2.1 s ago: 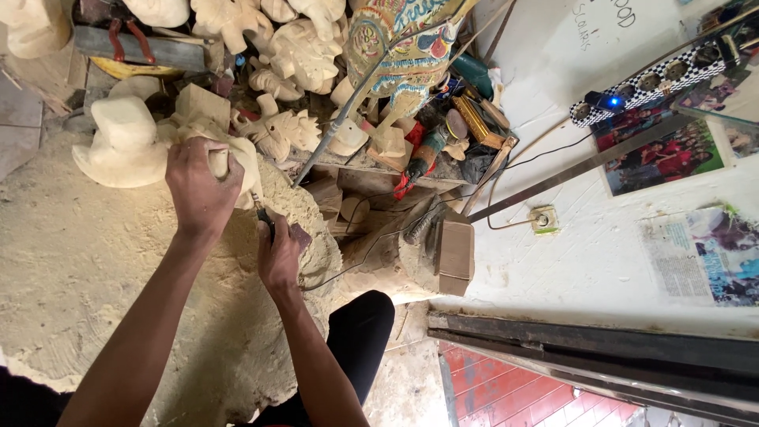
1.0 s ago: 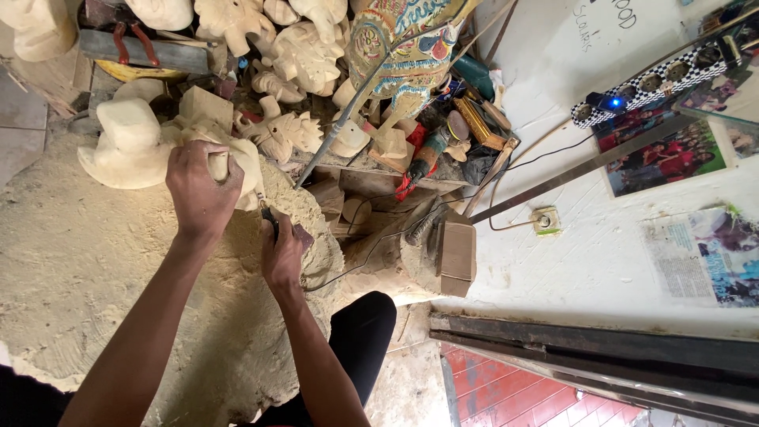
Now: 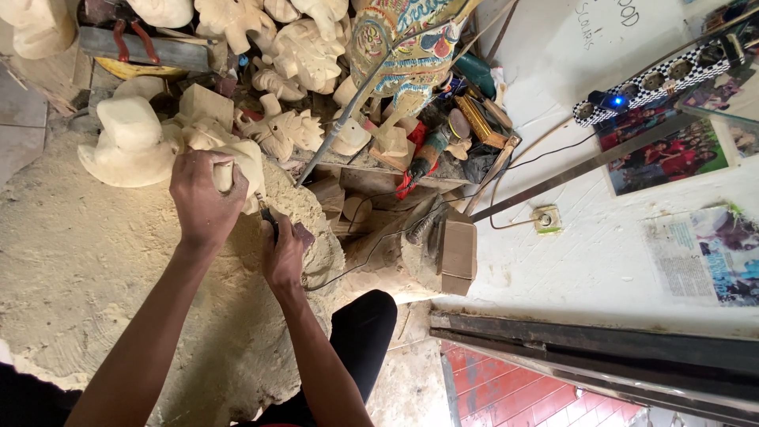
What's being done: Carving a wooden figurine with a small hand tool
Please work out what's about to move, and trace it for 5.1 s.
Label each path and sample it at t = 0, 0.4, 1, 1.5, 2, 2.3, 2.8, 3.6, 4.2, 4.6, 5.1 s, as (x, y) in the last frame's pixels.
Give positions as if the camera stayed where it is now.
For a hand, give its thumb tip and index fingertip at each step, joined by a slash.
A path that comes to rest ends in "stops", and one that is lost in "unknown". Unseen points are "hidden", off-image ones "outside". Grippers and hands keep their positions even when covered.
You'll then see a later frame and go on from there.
left hand: (235, 168)/(226, 161) (234, 168)/(227, 162) (232, 151)/(222, 142) (228, 151)/(221, 144) (225, 155)/(216, 146) (236, 159)/(220, 142) (238, 201)/(231, 141) (258, 184)/(240, 141) (259, 190)/(245, 151) stops
right hand: (260, 225)/(263, 220) (260, 226)/(263, 221) (266, 225)/(270, 215) (275, 222)/(277, 213) (265, 223)/(267, 212) (267, 222)/(267, 212) (278, 220)/(278, 211) (266, 219)/(270, 211) (268, 219)/(270, 213) (267, 219)/(271, 214) (262, 222)/(264, 217)

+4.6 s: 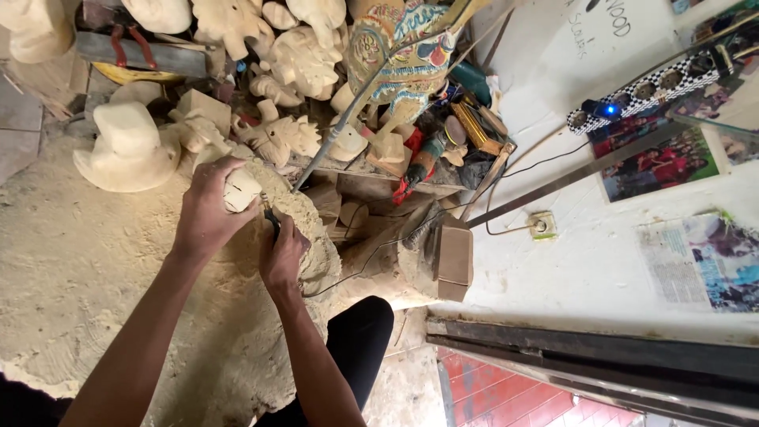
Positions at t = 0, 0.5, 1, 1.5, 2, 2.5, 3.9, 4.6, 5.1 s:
pale wooden figurine with dark marks on its flat end: (240, 191) (239, 191) (241, 197) (245, 203) (246, 202) (238, 193) (231, 180) stops
left hand: (257, 199)/(242, 157) (256, 199)/(240, 160) (254, 202)/(242, 167) (255, 209)/(242, 179) (257, 208)/(244, 179) (253, 204)/(238, 164) (247, 195)/(239, 151) stops

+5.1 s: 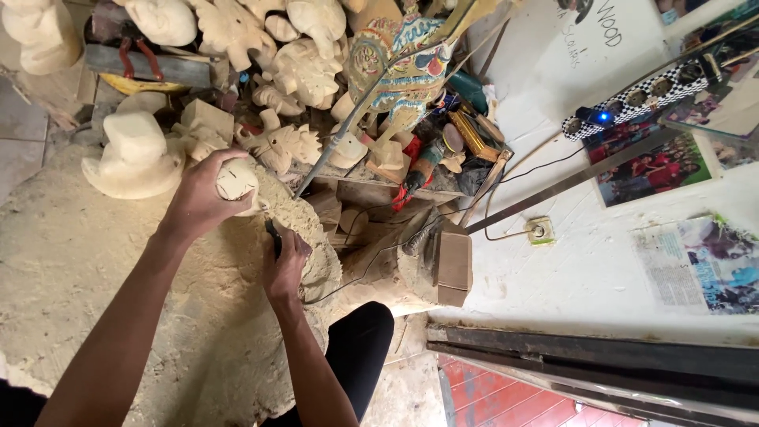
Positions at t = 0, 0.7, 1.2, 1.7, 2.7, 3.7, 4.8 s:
pale wooden figurine with dark marks on its flat end: (237, 183) (241, 187) (242, 203) (246, 214) (241, 204) (236, 190) (243, 187)
left hand: (249, 201)/(241, 157) (250, 208)/(247, 165) (254, 213)/(244, 176) (260, 220)/(248, 188) (252, 216)/(236, 178) (249, 201)/(236, 158) (252, 209)/(243, 162)

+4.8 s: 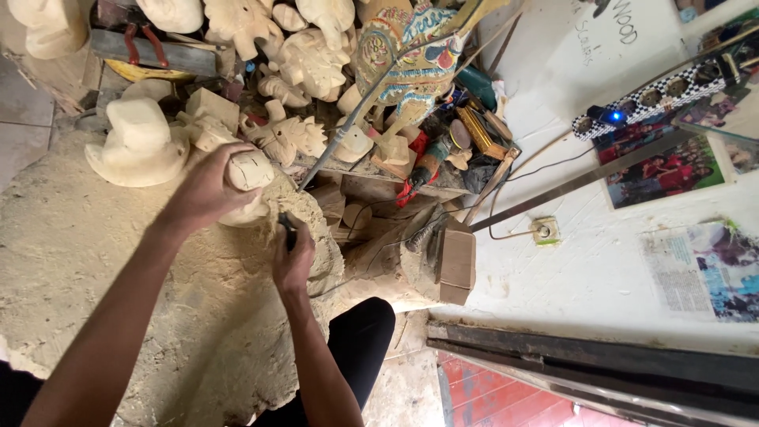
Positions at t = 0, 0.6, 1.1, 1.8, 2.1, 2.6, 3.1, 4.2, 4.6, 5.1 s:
left hand: (256, 200)/(248, 152) (264, 187)/(230, 150) (264, 189)/(232, 153) (264, 188)/(230, 153) (265, 191)/(232, 156) (262, 187)/(228, 150) stops
right hand: (276, 228)/(281, 217) (266, 233)/(271, 223) (268, 234)/(272, 228) (270, 234)/(274, 229) (268, 233)/(271, 230) (274, 232)/(277, 224) stops

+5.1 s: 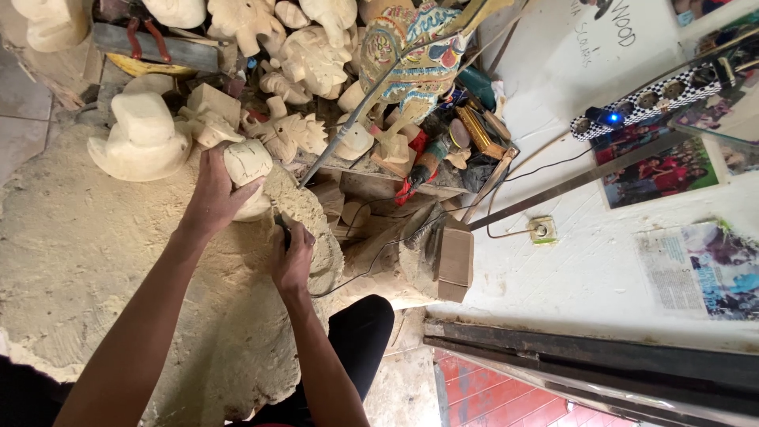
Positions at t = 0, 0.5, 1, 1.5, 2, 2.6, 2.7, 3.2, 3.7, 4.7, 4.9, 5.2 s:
pale wooden figurine with dark marks on its flat end: (248, 171) (249, 172) (241, 177) (250, 188) (251, 187) (253, 190) (253, 188) (255, 187) (250, 184) stops
left hand: (262, 181)/(228, 144) (263, 186)/(229, 146) (257, 194)/(221, 161) (269, 203)/(238, 170) (271, 198)/(240, 170) (267, 202)/(240, 170) (267, 203)/(240, 172) (266, 202)/(243, 170) (267, 200)/(236, 164) (271, 197)/(234, 168) stops

